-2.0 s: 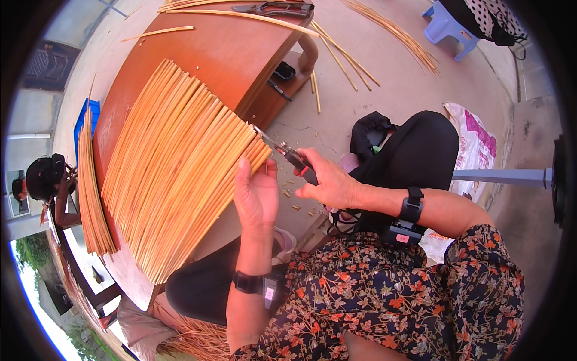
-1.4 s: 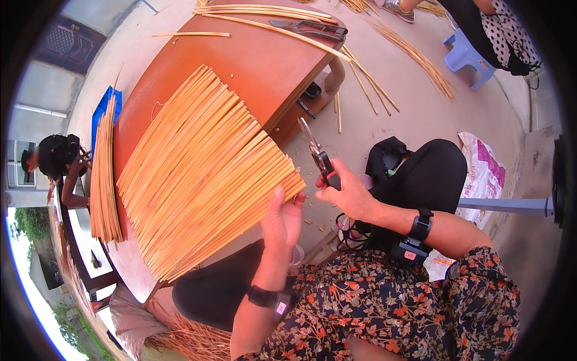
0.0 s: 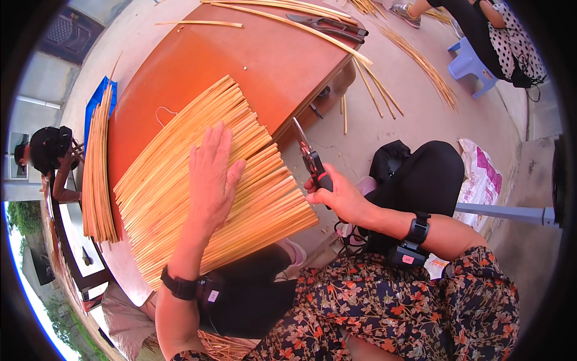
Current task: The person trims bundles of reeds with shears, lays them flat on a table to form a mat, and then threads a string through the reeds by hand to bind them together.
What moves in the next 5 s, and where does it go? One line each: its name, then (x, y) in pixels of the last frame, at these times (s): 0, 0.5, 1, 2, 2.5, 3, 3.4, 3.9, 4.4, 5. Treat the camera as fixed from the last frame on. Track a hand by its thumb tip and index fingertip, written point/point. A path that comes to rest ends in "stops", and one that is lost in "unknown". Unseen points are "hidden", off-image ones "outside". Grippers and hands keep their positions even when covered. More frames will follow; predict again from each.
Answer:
black and red pruning shears: (310, 158) (310, 153) (309, 156) (356, 249) (340, 258) (338, 250) (339, 247) (339, 254) (351, 245) (329, 239)
reed mat with trimmed ends: (212, 180) (212, 183) (215, 182) (242, 292) (243, 290) (250, 288) (253, 288) (253, 288) (253, 288) (263, 280)
left hand: (243, 166)/(226, 131) (230, 127)/(202, 86) (220, 124)/(221, 110) (285, 318)/(288, 316) (298, 298)/(304, 288) (303, 294)/(310, 285) (302, 294)/(309, 286) unknown
right hand: (308, 196)/(310, 176) (306, 192)/(309, 173) (308, 194)/(311, 160) (359, 293)/(350, 249) (349, 294)/(340, 250) (341, 275)/(349, 235) (348, 266)/(353, 232) (341, 274)/(345, 243) (342, 270)/(349, 234) (331, 266)/(342, 226)

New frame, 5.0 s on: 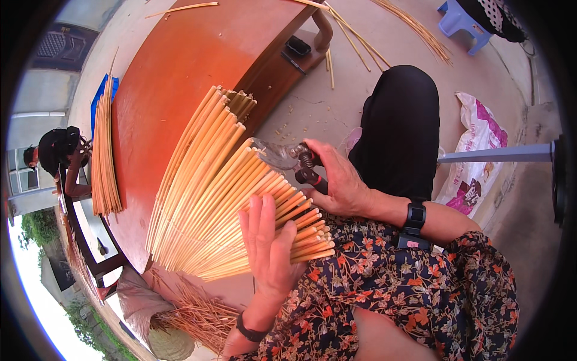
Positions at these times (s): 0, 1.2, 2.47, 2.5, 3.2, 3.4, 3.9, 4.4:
black and red pruning shears: (298, 159) (239, 14) (261, 41) (264, 44) (261, 72) (262, 72) (267, 88) (260, 94)
reed mat with trimmed ends: (225, 194) (163, 118) (168, 126) (168, 126) (165, 141) (166, 139) (164, 137) (168, 141)
left hand: (306, 231)/(290, 225) (125, 59)/(124, 54) (192, 96)/(178, 78) (193, 97)/(178, 78) (192, 108)/(176, 89) (194, 106)/(179, 87) (197, 113)/(177, 91) (209, 124)/(185, 98)
right hand: (304, 191)/(307, 142) (258, 34)/(262, 6) (254, 66)/(266, 60) (256, 69)/(268, 63) (253, 105)/(265, 88) (256, 105)/(268, 86) (262, 117)/(272, 100) (260, 126)/(268, 104)

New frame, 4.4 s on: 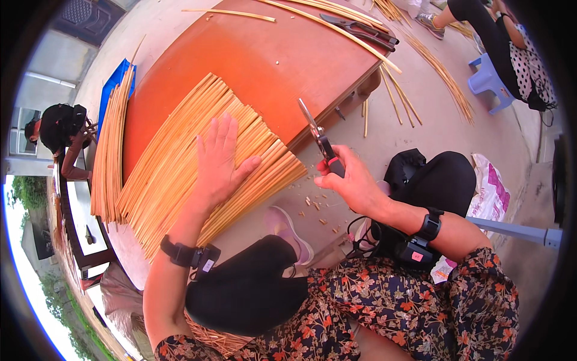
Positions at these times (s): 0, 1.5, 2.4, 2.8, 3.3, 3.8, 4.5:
black and red pruning shears: (322, 143) (316, 175) (320, 181) (332, 156) (335, 133) (323, 76) (336, 64)
reed mat with trimmed ends: (206, 167) (215, 177) (215, 183) (221, 178) (226, 179) (167, 263) (152, 330)
left hand: (258, 160)/(232, 120) (262, 161)/(258, 138) (265, 180)/(259, 144) (236, 150)/(203, 120) (210, 161)/(210, 150) (106, 284)/(97, 249) (129, 358)/(116, 338)
right hand: (319, 179)/(325, 154) (319, 212)/(322, 201) (318, 217)/(320, 192) (324, 191)/(329, 167) (328, 169)/(332, 147) (332, 124)/(345, 102) (341, 86)/(357, 62)

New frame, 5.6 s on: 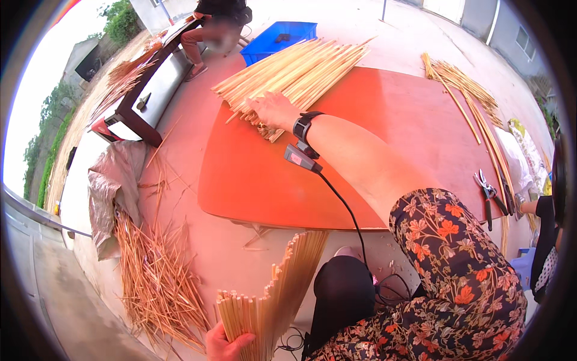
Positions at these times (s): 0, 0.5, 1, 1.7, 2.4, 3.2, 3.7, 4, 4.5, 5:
reed mat with trimmed ends: (270, 302) (277, 316) (316, 336) (339, 345) (322, 357) outside (454, 263) (449, 152) (409, 154) (401, 148)
reed mat with uneven ends: (293, 77) (305, 87) (391, 152) (390, 152) (374, 152) (357, 219) stops
left hand: (251, 333)/(245, 319) (258, 342)/(250, 328) (297, 358)/(288, 342) outside/(292, 360) outside unknown
right hand: (260, 109)/(251, 99) (338, 125)/(338, 121) (466, 225)/(466, 223) (473, 189)/(472, 186) (469, 189)/(472, 185) (423, 246)/(412, 210) (406, 279)/(394, 263) (420, 226)/(414, 216) (432, 217)/(420, 223) (438, 215)/(440, 183)

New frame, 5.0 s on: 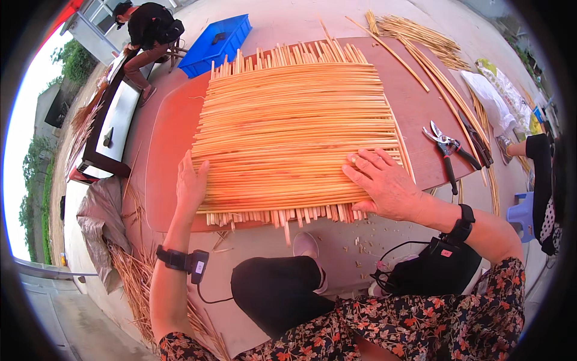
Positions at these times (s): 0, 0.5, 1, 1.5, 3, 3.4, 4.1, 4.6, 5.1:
reed mat with trimmed ends: (293, 135) (284, 134) (291, 133) (313, 123) (320, 134) (318, 131) (328, 112) (327, 110) (300, 124)
left hand: (206, 161)/(192, 153) (206, 177)/(190, 160) (210, 176)/(197, 158) (234, 161)/(220, 136) (355, 185)/(365, 169) (375, 175)/(384, 153) (383, 178)/(388, 156) (380, 182)/(386, 158) (381, 187)/(392, 163)
right hand: (357, 204)/(347, 166) (367, 199)/(358, 161) (364, 185)/(366, 143) (363, 80)/(371, 59) (334, 77)/(337, 61) unknown

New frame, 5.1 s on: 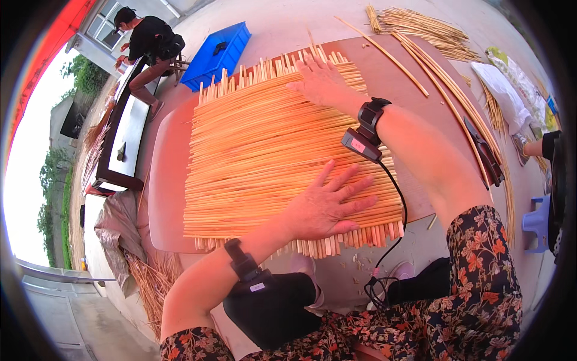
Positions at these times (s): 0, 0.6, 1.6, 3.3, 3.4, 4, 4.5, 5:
reed mat with trimmed ends: (284, 153) (281, 158) (290, 156) (291, 163) stops
left hand: (363, 228)/(380, 200) (264, 141)/(261, 117) (226, 119)/(214, 107) (245, 133)/(238, 112) (251, 138)/(246, 116) (255, 200)/(245, 167) (255, 193)/(248, 163) (257, 194)/(251, 166)
right hand: (300, 88)/(309, 64) (299, 99)/(306, 74) (296, 97)/(304, 73) (308, 100)/(317, 90) (309, 100)/(317, 91) (305, 99)/(315, 87) (315, 164)/(316, 135) (346, 255)/(358, 208)

